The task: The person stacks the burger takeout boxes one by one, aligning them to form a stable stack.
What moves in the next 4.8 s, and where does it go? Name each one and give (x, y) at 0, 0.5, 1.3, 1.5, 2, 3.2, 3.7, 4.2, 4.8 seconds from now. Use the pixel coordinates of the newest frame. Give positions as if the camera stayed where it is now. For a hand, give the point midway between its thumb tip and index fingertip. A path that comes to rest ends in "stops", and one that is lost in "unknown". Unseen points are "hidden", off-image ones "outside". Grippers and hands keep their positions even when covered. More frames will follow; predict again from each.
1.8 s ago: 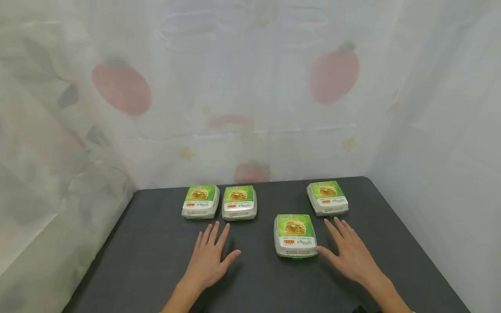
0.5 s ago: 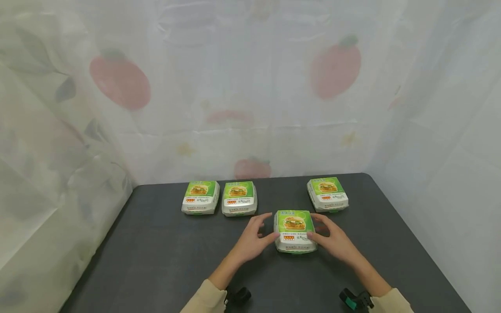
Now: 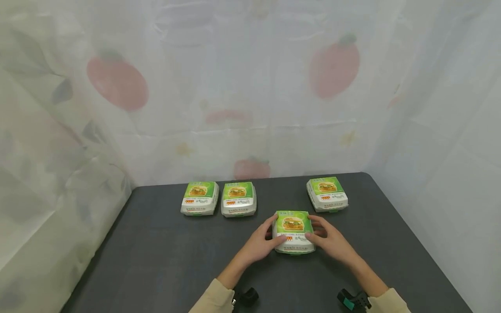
green and white burger box: (294, 231) (287, 231) (266, 238) stops
left hand: (276, 226) (270, 226) (247, 233) stops
right hand: (302, 225) (296, 225) (273, 231) (272, 233) (277, 233) (323, 197) (332, 189) (332, 194) (332, 195)

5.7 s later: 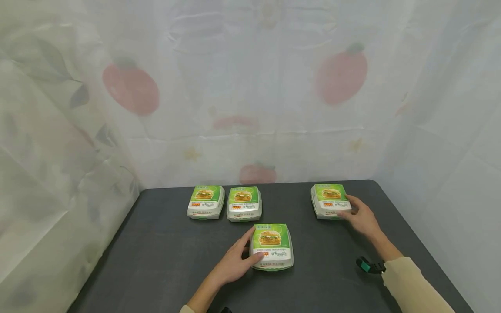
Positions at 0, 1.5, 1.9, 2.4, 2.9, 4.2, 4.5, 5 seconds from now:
green and white burger box: (331, 201) (301, 211) (291, 221) (288, 224) (289, 225) (272, 232) stops
left hand: (254, 241) (253, 240) (254, 240) (254, 240) (263, 234) (251, 232) (249, 233) (239, 221)
right hand: (338, 204) (312, 214) (302, 223) (298, 227) (299, 228) (282, 236) stops

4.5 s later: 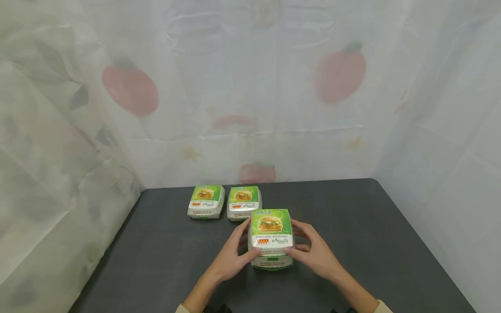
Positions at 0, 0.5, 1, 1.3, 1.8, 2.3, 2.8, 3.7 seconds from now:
green and white burger box: (206, 201) (206, 201) (206, 201) (206, 201) (206, 201) (206, 201) (205, 198) (208, 187)
left hand: (249, 232) (239, 221) (212, 206) (196, 199) (193, 197) (196, 200) (194, 198) (195, 188)

